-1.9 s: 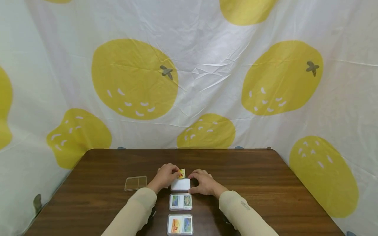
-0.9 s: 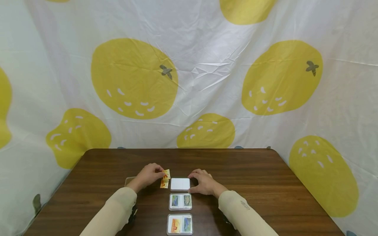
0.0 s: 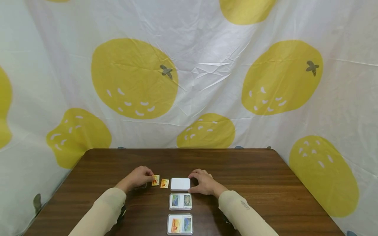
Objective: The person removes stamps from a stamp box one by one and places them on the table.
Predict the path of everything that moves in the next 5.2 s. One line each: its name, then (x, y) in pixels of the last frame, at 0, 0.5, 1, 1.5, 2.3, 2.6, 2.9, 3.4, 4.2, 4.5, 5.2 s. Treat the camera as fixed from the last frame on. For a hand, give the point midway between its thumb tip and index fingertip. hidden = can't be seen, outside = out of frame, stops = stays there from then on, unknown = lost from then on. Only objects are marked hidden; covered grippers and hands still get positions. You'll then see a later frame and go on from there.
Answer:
clear plastic stamp box lid: (142, 186) (142, 186) (142, 186) (142, 186) (142, 186) (142, 186) (142, 186) (136, 183) (137, 183) (139, 181) (156, 175)
left hand: (158, 176) (158, 177) (158, 178) (159, 177) (156, 173) (150, 172) (142, 174) (139, 178) (138, 180) (140, 178) (156, 172)

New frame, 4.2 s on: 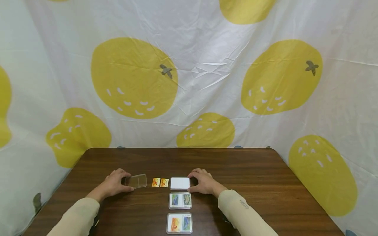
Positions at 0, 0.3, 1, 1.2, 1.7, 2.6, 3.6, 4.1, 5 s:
clear plastic stamp box lid: (136, 182) (138, 180) (155, 173) (159, 172) (170, 171) (177, 174) (179, 177) (180, 178) (181, 180)
left hand: (138, 179) (140, 177) (156, 171) (160, 171) (170, 170) (177, 173) (178, 175) stops

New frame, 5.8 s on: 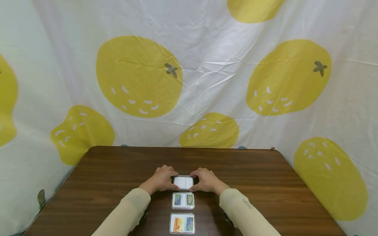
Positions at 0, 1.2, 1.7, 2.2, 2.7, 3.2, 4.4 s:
left hand: (182, 178) (182, 180) (182, 180) (182, 179) (177, 174) (176, 178) (177, 192)
right hand: (192, 179) (192, 180) (192, 179) (192, 178) (194, 176) (196, 180) (194, 195)

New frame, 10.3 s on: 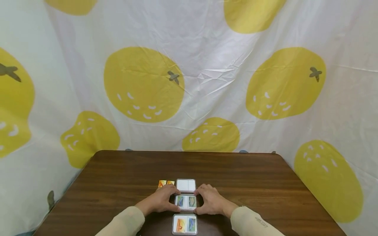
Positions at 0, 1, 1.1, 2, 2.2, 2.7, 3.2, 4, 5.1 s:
clear plastic stamp box lid: (186, 202) (182, 199) (181, 200) (165, 197) (159, 198) (144, 197) (137, 198) stops
left hand: (183, 197) (180, 193) (180, 193) (165, 192) (158, 193) (145, 193) (138, 194) (143, 188) (175, 188)

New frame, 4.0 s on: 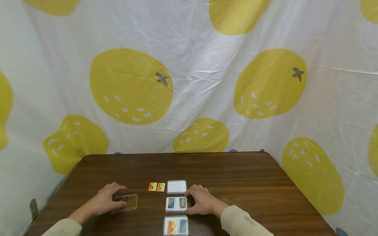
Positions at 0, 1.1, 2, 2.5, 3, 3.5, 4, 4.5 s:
left hand: (133, 191) (166, 190) (174, 193) stops

